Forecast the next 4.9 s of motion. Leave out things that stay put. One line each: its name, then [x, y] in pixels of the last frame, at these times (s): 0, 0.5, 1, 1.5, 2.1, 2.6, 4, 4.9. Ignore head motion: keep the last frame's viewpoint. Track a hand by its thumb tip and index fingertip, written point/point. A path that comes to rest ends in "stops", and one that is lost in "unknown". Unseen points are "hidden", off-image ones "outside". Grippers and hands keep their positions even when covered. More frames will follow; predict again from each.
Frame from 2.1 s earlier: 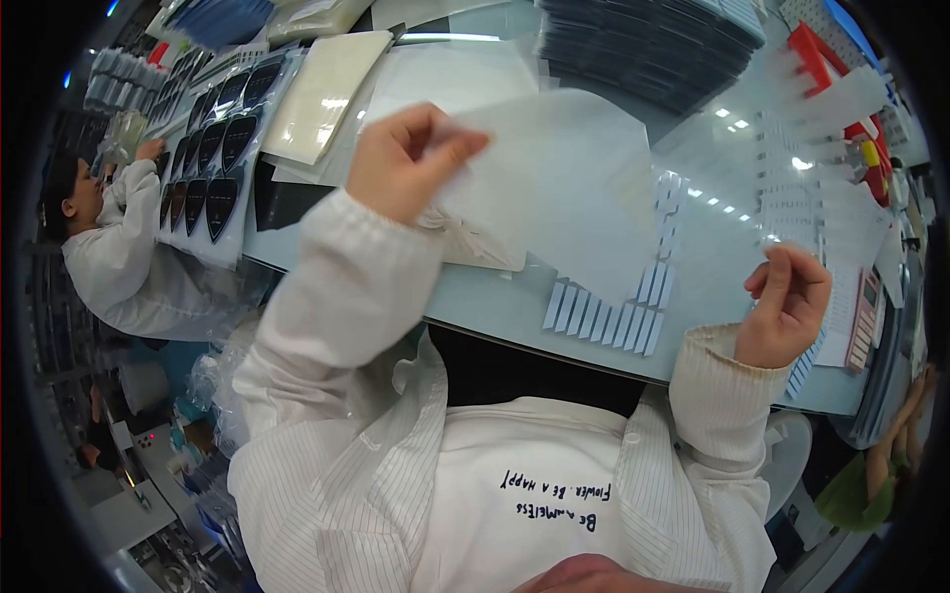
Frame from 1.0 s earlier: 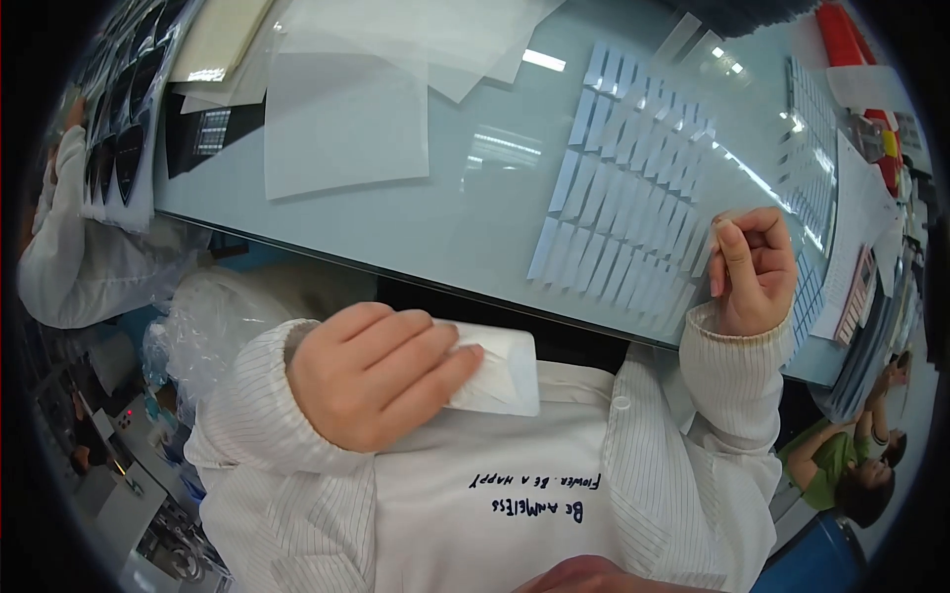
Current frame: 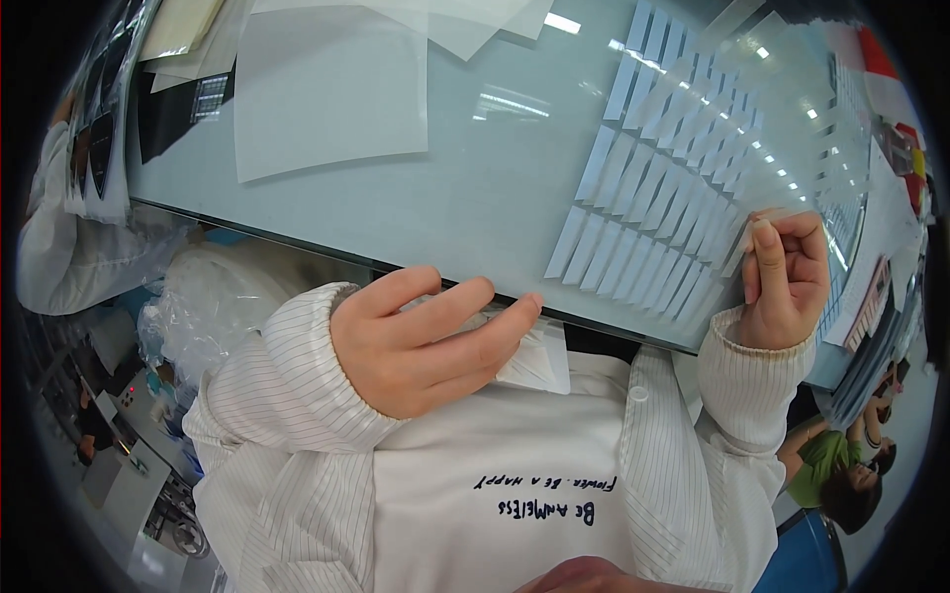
white cloth-wrapped pad: [508, 351] [510, 351] [511, 354] [512, 354] [513, 355] [512, 355] [525, 347] [542, 355]

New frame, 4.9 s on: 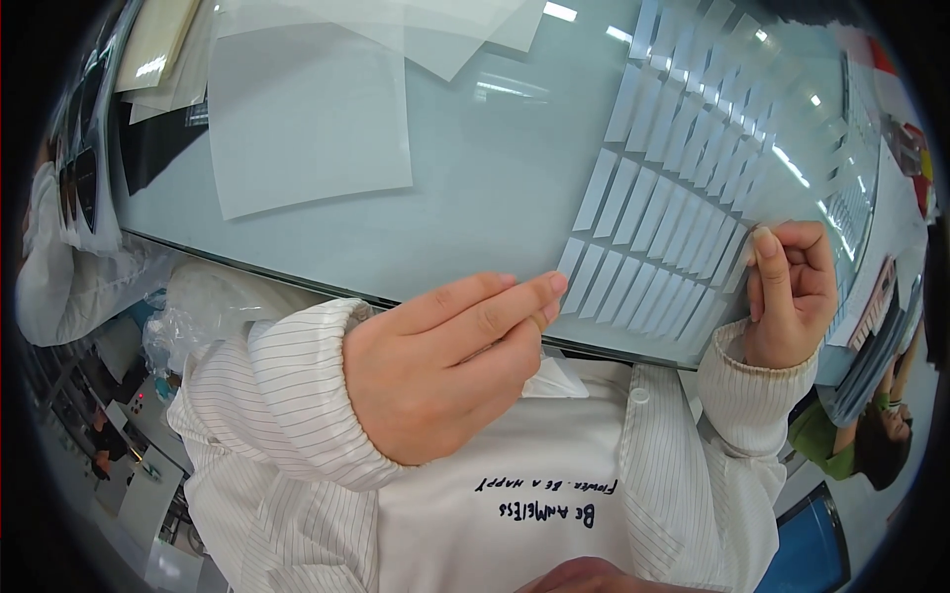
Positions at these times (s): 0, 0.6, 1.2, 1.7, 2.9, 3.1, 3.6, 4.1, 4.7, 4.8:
white cloth-wrapped pad: [540, 377] [545, 380] [547, 380] [546, 386] [548, 390] [547, 389] [546, 412] [649, 238] [591, 365] [617, 350]
clear plastic film: [698, 181] [701, 177] [694, 183] [691, 189] [694, 197] [693, 197] [685, 195] [684, 191] [675, 189] [676, 188]
left hand: [489, 353]/[500, 346] [497, 365]/[505, 354] [501, 367]/[505, 359] [505, 368]/[505, 368] [503, 376]/[507, 370] [501, 376]/[509, 370] [487, 433]/[549, 425] [586, 198]/[659, 196] [543, 350]/[607, 348] [560, 333]/[631, 329]
right hand: [761, 235]/[771, 234] [758, 240]/[769, 239] [756, 242]/[767, 245] [753, 249]/[766, 252] [753, 253]/[765, 256] [753, 252]/[764, 255] [749, 233]/[757, 234] [732, 232]/[736, 227] [725, 224]/[729, 220] [725, 222]/[729, 218]

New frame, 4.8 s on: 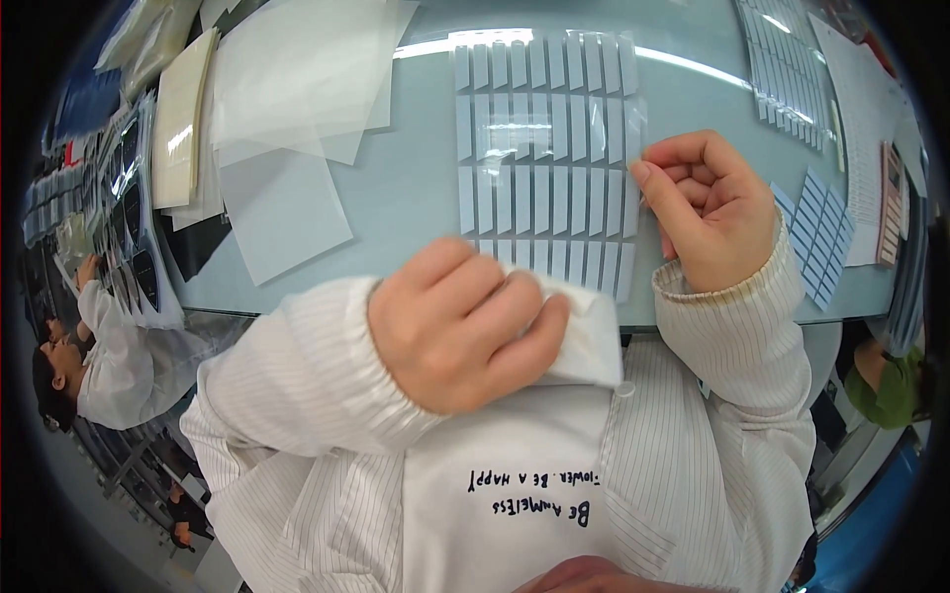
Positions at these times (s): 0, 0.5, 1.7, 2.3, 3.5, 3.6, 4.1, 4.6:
white cloth-wrapped pad: [549, 323] [617, 207] [605, 180] [598, 65] [510, 363] [501, 364] [348, 212] [348, 212]
left hand: [499, 321]/[546, 299] [539, 200]/[605, 170] [524, 169]/[596, 148] [513, 60]/[579, 34] [484, 368]/[515, 353] [464, 372]/[497, 353] [518, 341]/[535, 283] [517, 332]/[542, 285]
right hand: [639, 173]/[648, 168] [662, 168]/[663, 155] [687, 180]/[690, 143] [681, 191]/[686, 144] [670, 162]/[673, 108] [669, 132]/[668, 73] [636, 69]/[613, 19] [640, 52]/[628, 24]

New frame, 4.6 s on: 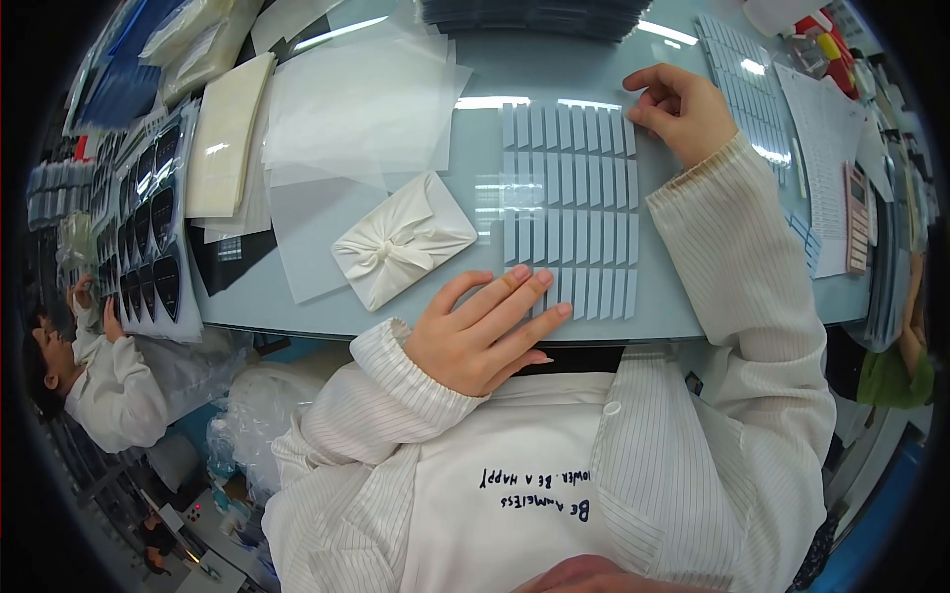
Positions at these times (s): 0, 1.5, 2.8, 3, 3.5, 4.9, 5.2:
sheet of pale blue strips: [570, 208] [572, 204] [567, 205] [569, 206] [567, 212] [748, 101] [748, 101]
sheet of pale blue strips: hidden hidden hidden hidden hidden [637, 95] [612, 210]
clear plastic film: [570, 205] [487, 299] hidden hidden hidden hidden hidden
left hand: [537, 353]/[561, 309] [538, 360]/[560, 300] [514, 342]/[539, 296] [505, 319]/[528, 271] [504, 319]/[524, 269] [567, 237]/[597, 214] [594, 301]/[610, 274]
right hand: [636, 115]/[627, 90] [510, 439]/[498, 423] [674, 127]/[677, 91] [681, 242]/[685, 180] [625, 303]/[620, 266] [783, 218]/[789, 207] [704, 241]/[710, 229]

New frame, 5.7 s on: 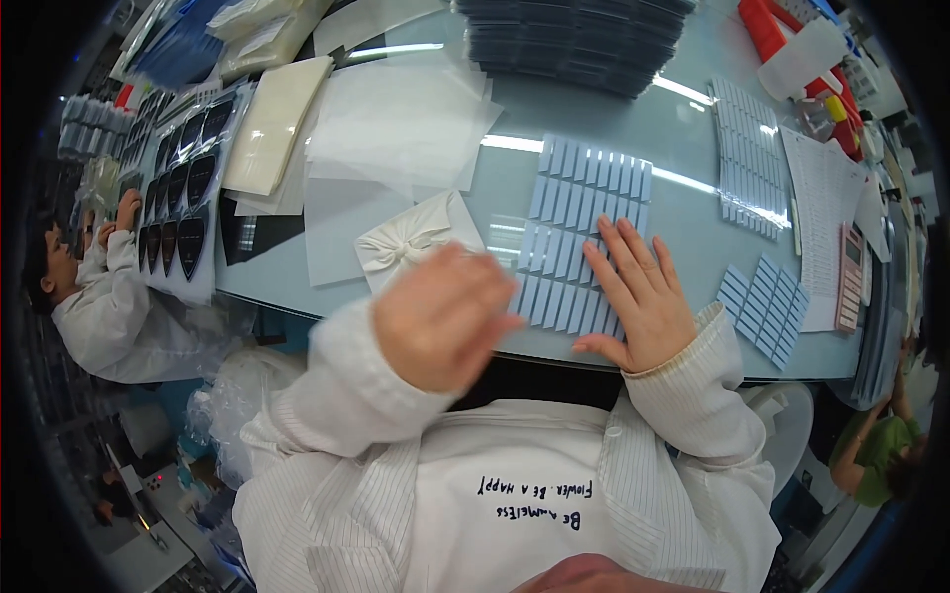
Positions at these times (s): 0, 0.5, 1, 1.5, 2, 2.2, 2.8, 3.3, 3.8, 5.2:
white cloth-wrapped pad: [416, 240] [416, 240] [416, 240] [416, 240] [416, 240] [416, 240] [416, 240] [416, 240] [416, 240] [435, 253]
sheet of pale blue strips: [583, 234] [567, 219] stops
translucent white backing sheet: hidden [276, 127] [273, 131] [535, 249] [479, 387] [509, 400] [522, 381] [548, 311] [482, 294] [412, 178]
clear plastic film: hidden hidden hidden hidden hidden hidden hidden [569, 217] [571, 228] [682, 218]
left hand: [498, 312]/[503, 279] [269, 192]/[263, 170] [253, 187]/[248, 178] [493, 448]/[495, 380] [495, 310]/[510, 263] [512, 299]/[519, 278] [507, 299]/[520, 277] [493, 326]/[517, 266] [482, 299]/[479, 269] [457, 333]/[454, 263]
right hand: [575, 346]/[598, 243] [593, 333]/[613, 248] [604, 310]/[618, 268] [586, 284]/[560, 261] [524, 343]/[505, 320] [539, 337]/[523, 314] [536, 333]/[522, 311] [604, 268]/[659, 198] [592, 308]/[622, 247] [716, 249]/[723, 253]

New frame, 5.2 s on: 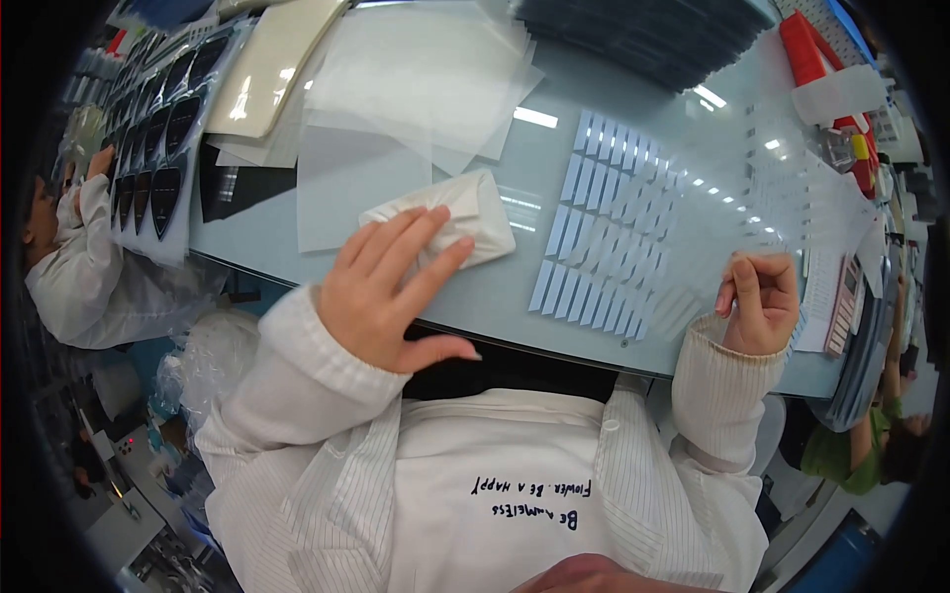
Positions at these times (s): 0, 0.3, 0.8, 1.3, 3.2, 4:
white cloth-wrapped pad: [442, 222] [443, 358] [520, 399] [524, 406] [536, 414] [548, 408]
clear plastic film: [712, 222] [677, 223] [673, 223] [673, 228] [673, 236] [673, 244]
left hand: [459, 314]/[468, 237] [431, 374]/[455, 340] [494, 385]/[515, 367] [493, 390]/[512, 372] [488, 397]/[510, 382] [485, 399]/[507, 379]
right hand: [743, 261]/[748, 266] [711, 262]/[719, 268] [707, 260]/[717, 267] [715, 265]/[726, 270] stops

